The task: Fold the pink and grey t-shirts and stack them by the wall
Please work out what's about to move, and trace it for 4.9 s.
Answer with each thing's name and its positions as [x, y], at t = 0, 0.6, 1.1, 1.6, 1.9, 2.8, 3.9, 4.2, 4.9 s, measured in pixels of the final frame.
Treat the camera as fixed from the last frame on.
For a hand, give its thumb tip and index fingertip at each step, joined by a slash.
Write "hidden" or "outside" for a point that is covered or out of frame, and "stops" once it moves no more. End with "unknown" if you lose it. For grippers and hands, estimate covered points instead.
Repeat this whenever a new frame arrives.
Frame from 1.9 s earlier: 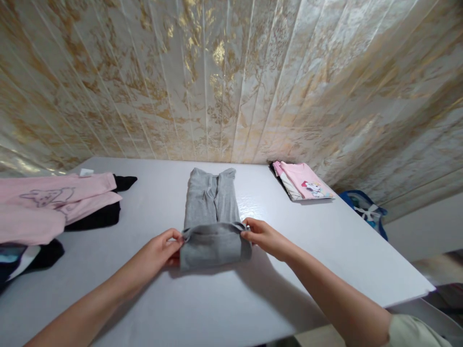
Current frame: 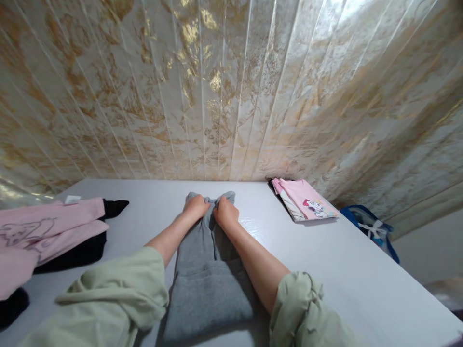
left hand: [212, 203]/[208, 206] [206, 215]/[213, 212] [207, 256]/[213, 250] [209, 248]/[211, 245] [208, 251]/[210, 251] [207, 235]/[202, 220] [195, 194]/[192, 195] [191, 236]/[191, 238] [187, 282]/[188, 274]
right hand: [217, 209]/[220, 204] [215, 208]/[210, 208] [215, 213]/[209, 208] [218, 226]/[211, 225] [217, 232]/[214, 229] [212, 234]/[211, 217] [227, 198]/[230, 190] [235, 238]/[228, 234] [240, 277]/[239, 271]

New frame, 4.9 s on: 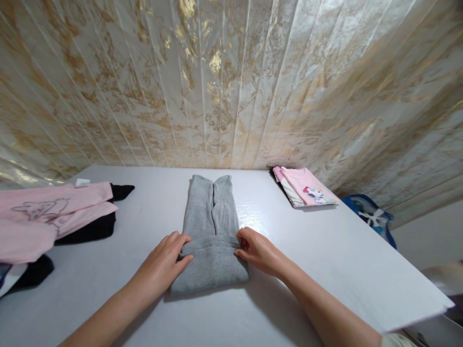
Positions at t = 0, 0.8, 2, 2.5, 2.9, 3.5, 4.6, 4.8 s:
grey t-shirt: [211, 235] [212, 231] [211, 232] [210, 234] [211, 215] [211, 205] stops
left hand: [190, 255]/[191, 249] [194, 244]/[191, 244] [191, 248]/[192, 241] [190, 249]/[186, 250] [197, 194]/[194, 194] [196, 178]/[196, 177] [208, 177]/[208, 171] [224, 194]/[223, 185]
right hand: [239, 252]/[238, 247] [239, 243]/[235, 234] [240, 251]/[232, 236] [240, 246]/[241, 244] [233, 198]/[237, 196] [227, 181]/[226, 174] [232, 173]/[230, 168] [228, 181]/[222, 176]

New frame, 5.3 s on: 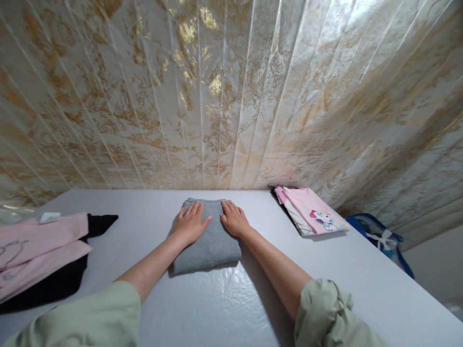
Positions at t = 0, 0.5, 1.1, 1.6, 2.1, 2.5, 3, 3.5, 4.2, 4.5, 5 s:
grey t-shirt: [208, 237] [207, 235] [206, 234] [206, 234] [205, 234] [204, 234] [212, 235] [197, 230] [211, 277] [211, 275] [210, 289]
left hand: [208, 217]/[202, 206] [190, 206]/[184, 209] [185, 206]/[185, 207] [193, 206]/[187, 209] [194, 204]/[191, 205] [194, 211]/[188, 216] [198, 204]/[203, 209] [173, 213]/[192, 216] [190, 243]/[185, 230] [187, 256]/[182, 242] [182, 240]/[176, 228]
right hand: [221, 215]/[222, 202] [230, 204]/[234, 205] [227, 205]/[229, 205] [223, 202]/[230, 202] [210, 208]/[213, 202] [193, 220]/[196, 216] [203, 209]/[205, 206] [203, 197]/[203, 194] [235, 235]/[237, 224] [241, 267]/[240, 242] [244, 239]/[242, 229]

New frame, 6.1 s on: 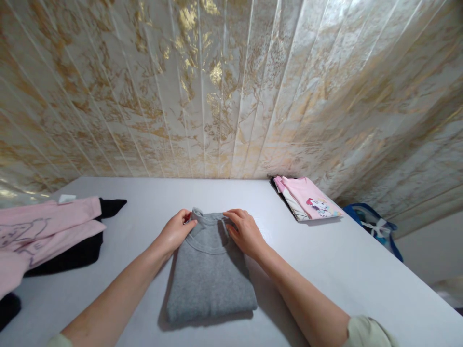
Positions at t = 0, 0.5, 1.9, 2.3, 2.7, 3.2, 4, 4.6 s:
left hand: [200, 220]/[197, 219] [207, 221]/[207, 221] [194, 216]/[190, 211] [189, 218]/[189, 213] [190, 214]/[184, 204] [233, 216]/[231, 216] [208, 226]/[211, 228] [224, 267]/[222, 242]
right hand: [229, 226]/[222, 216] [221, 234]/[217, 230] [201, 222]/[198, 216] [197, 220]/[197, 217] [243, 209]/[240, 204] [243, 222]/[242, 217] [229, 232]/[223, 224] [216, 225]/[213, 221]

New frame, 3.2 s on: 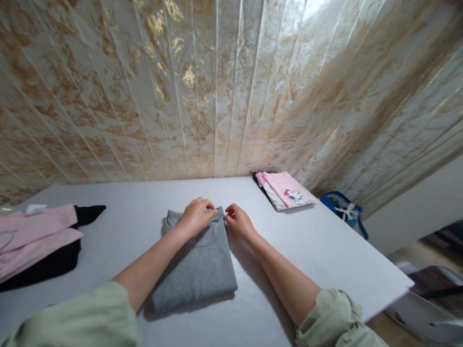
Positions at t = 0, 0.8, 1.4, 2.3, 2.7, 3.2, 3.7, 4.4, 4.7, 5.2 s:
grey t-shirt: [195, 258] [196, 257] [196, 257] [196, 257] [196, 257] [191, 261] [182, 267] [180, 265] [171, 267] [183, 253]
left hand: [215, 211]/[213, 212] [190, 223]/[194, 225] [207, 259]/[206, 237] [201, 256]/[200, 235] [175, 275]/[169, 251] [173, 225]/[171, 229] [175, 225]/[179, 216] [173, 228]/[170, 228] [172, 225]/[168, 223] [199, 241]/[198, 225]
right hand: [226, 216]/[225, 213] [212, 226]/[206, 220] [199, 222]/[196, 218] [208, 226]/[197, 220] [215, 287]/[207, 256] [202, 247]/[192, 237] [183, 217]/[174, 210] [182, 216]/[180, 211] [191, 219]/[189, 210] [204, 236]/[203, 219]

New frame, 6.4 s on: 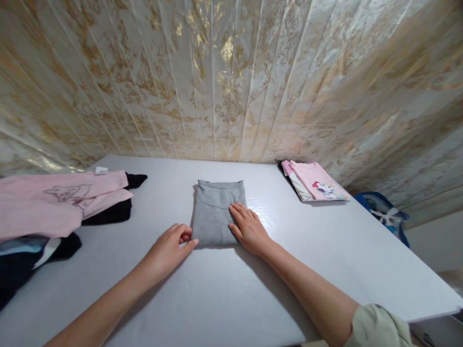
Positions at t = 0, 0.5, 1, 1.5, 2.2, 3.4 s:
left hand: [197, 237]/[192, 237] [200, 244]/[192, 249] [199, 245]/[194, 249] [199, 244]/[197, 246] [202, 237]/[197, 234] [228, 212]/[227, 198]

